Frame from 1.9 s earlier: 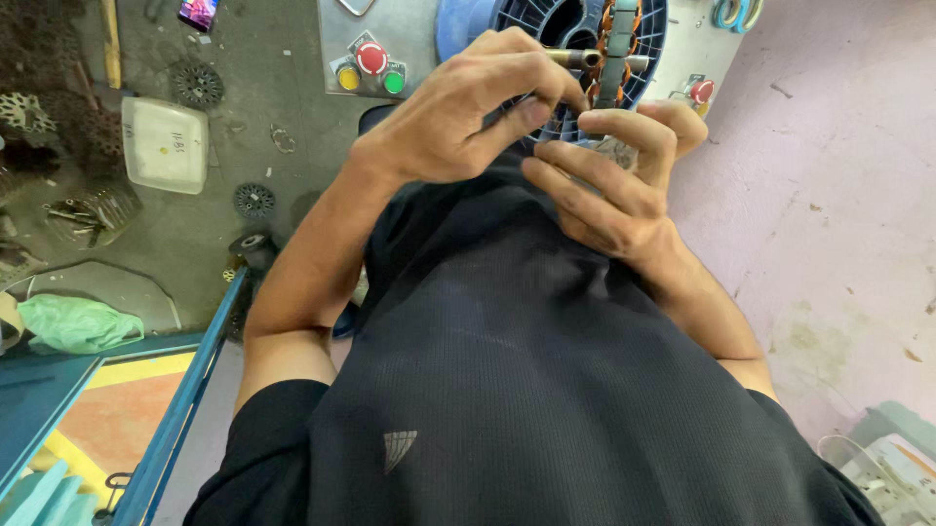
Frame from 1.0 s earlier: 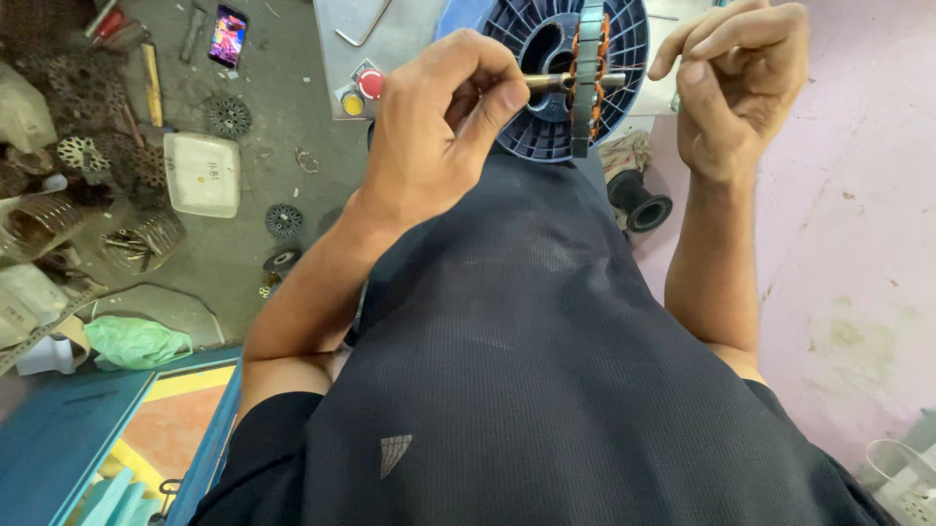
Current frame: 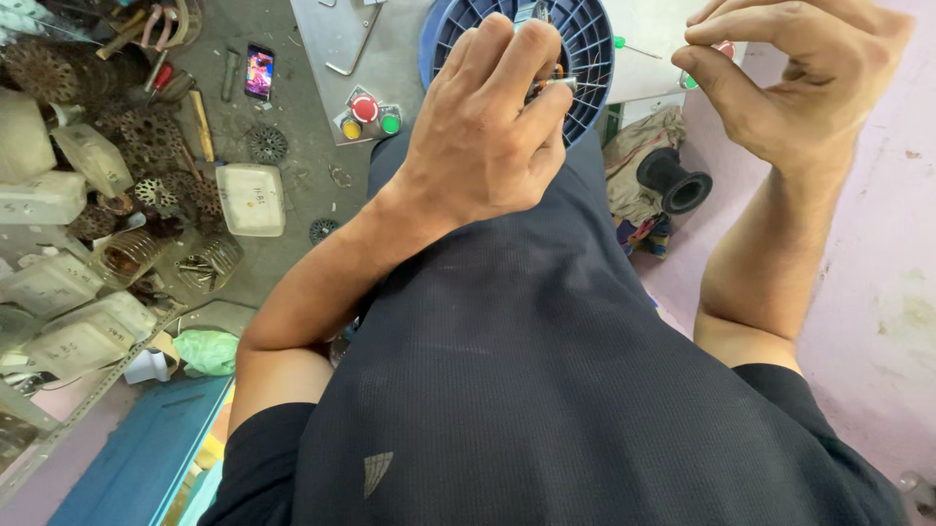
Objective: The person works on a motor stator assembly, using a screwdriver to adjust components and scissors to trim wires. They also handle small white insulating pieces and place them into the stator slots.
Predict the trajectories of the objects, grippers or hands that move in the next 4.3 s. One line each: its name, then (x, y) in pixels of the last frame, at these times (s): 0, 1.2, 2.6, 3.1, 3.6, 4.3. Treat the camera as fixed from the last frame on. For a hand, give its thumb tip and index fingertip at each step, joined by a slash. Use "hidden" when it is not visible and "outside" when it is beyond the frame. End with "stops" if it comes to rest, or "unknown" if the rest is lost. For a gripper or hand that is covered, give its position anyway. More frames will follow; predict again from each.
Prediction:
copper-wound stator with shaft: (541, 70) (515, 81) (514, 92) (514, 89) (517, 87) hidden
right hand: (706, 56)/(706, 39) (589, 113)/(595, 110) (587, 106)/(584, 106) (583, 117)/(588, 116) (590, 124)/(588, 111) (581, 110)/(589, 111)

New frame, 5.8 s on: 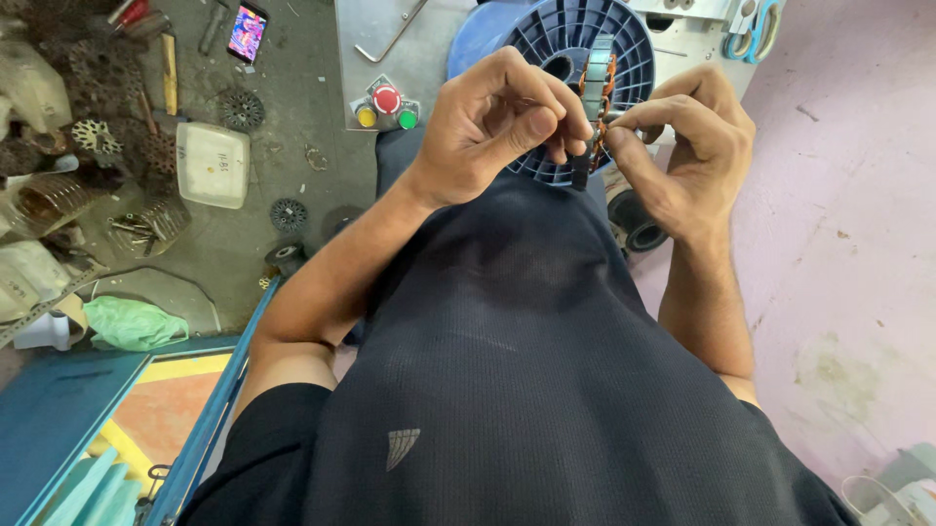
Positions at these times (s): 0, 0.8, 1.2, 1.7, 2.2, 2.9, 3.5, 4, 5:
copper-wound stator with shaft: (594, 111) (607, 129) (617, 134) (615, 167) (597, 150) stops
blue-handled scissors: (753, 23) (753, 23) (780, 61) (907, 153) (714, 279) (670, 255) (664, 250) (661, 248) (657, 245)
left hand: (544, 116)/(546, 112) (531, 132)/(528, 123) (532, 58)/(524, 44) (636, 130)/(640, 107) (633, 140)/(634, 118) (638, 128)/(632, 116) (639, 127)/(633, 118) (646, 118)/(632, 114) (643, 113)/(626, 109)
right hand: (613, 129)/(623, 124) (780, 46)/(802, 26) (737, 64)/(766, 57) (797, 162)/(788, 161) (685, 342)/(659, 291) (653, 306)/(637, 278) (651, 300)/(636, 276) stops

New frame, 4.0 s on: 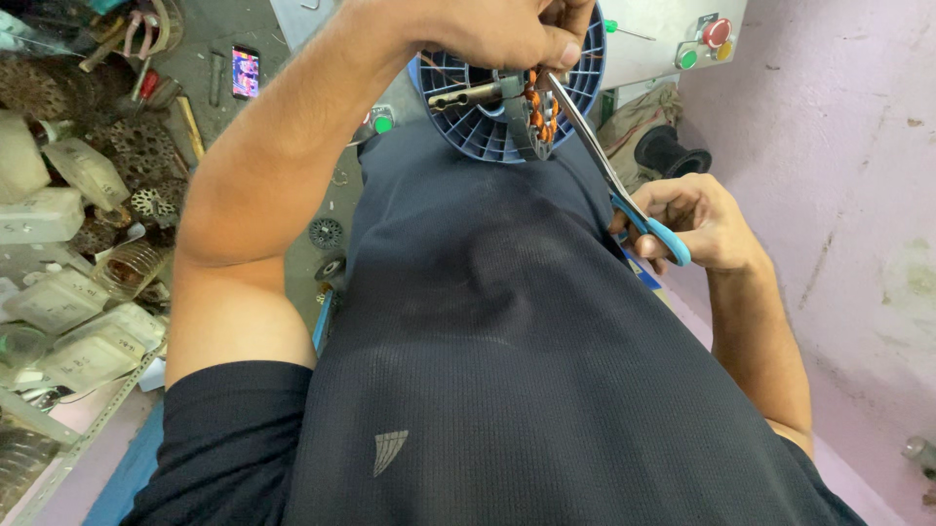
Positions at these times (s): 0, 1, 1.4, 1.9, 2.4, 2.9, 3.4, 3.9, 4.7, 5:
copper-wound stator with shaft: (529, 107) (529, 106) (524, 106) (518, 109) (545, 48) (545, 48) (545, 48) (372, 49) hidden hidden
blue-handled scissors: (622, 199) (619, 196) (614, 196) (609, 196) (699, 113) (771, 41) outside (411, 81) hidden hidden
left hand: (577, 56)/(564, 54) (576, 49)/(558, 50) (568, 45)/(554, 51) (571, 34)/(553, 42) outside unknown
right hand: (639, 250)/(623, 228) (635, 248)/(621, 225) (628, 249)/(619, 226) (625, 248)/(612, 225) (681, 152)/(675, 145) (754, 68)/(754, 74) outside outside (15, 74)/outside (56, 79)/(5, 43)

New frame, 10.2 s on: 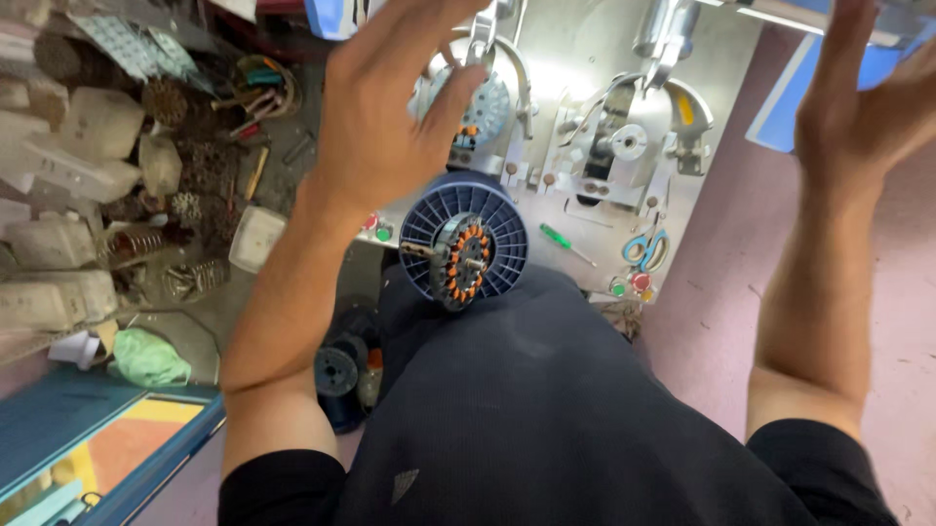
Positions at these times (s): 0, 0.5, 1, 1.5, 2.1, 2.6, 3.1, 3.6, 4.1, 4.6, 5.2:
copper-wound stator with shaft: (462, 262) (462, 262) (462, 262) (462, 262) (464, 255) (467, 251) (477, 255) (493, 266) (478, 248) stops

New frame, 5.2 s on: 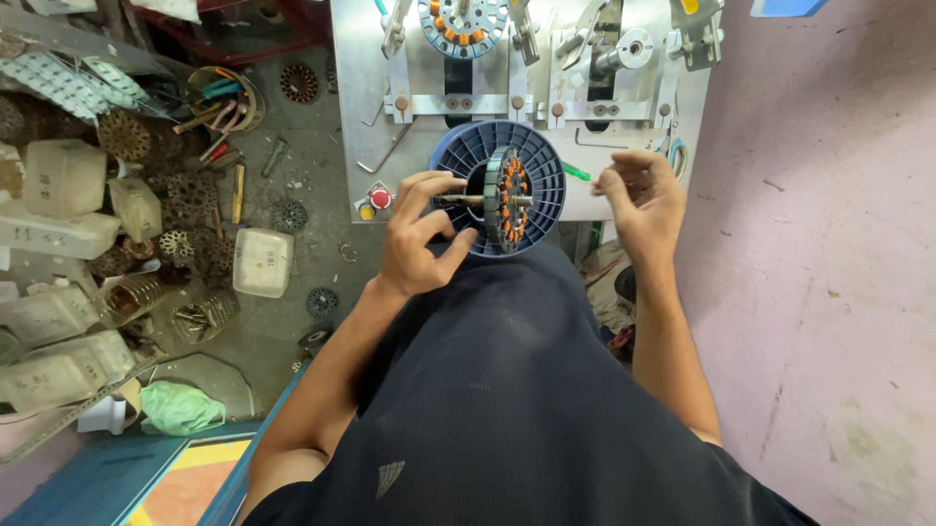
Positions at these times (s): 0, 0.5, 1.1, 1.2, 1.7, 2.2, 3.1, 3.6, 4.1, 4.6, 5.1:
copper-wound stator with shaft: (506, 199) (512, 200) (516, 205) (518, 209) (542, 194) (548, 192) stops
green-handled screwdriver: (588, 177) (581, 177) (565, 146) (572, 164) (606, 166) (698, 198) (618, 220) (625, 236) (588, 247) (589, 223) (628, 189)
large blue plastic spool: (499, 187) (499, 187) (499, 187) (512, 194) (540, 181) stops
left hand: (472, 236)/(454, 227) (544, 263)/(519, 154) (544, 264)/(534, 162) (544, 263)/(541, 162) (556, 249)/(572, 141) (557, 257)/(574, 135) (539, 186)/(571, 143) (539, 194)/(563, 158) stops
right hand: (598, 178)/(607, 159) (573, 182)/(580, 166) (561, 162)/(557, 149) (551, 171)/(554, 155) (585, 162)/(590, 145) (690, 186)/(715, 177) (593, 211)/(688, 211) (602, 221)/(697, 229) (576, 227)/(629, 256) (577, 205)/(617, 223) (609, 186)/(679, 180)

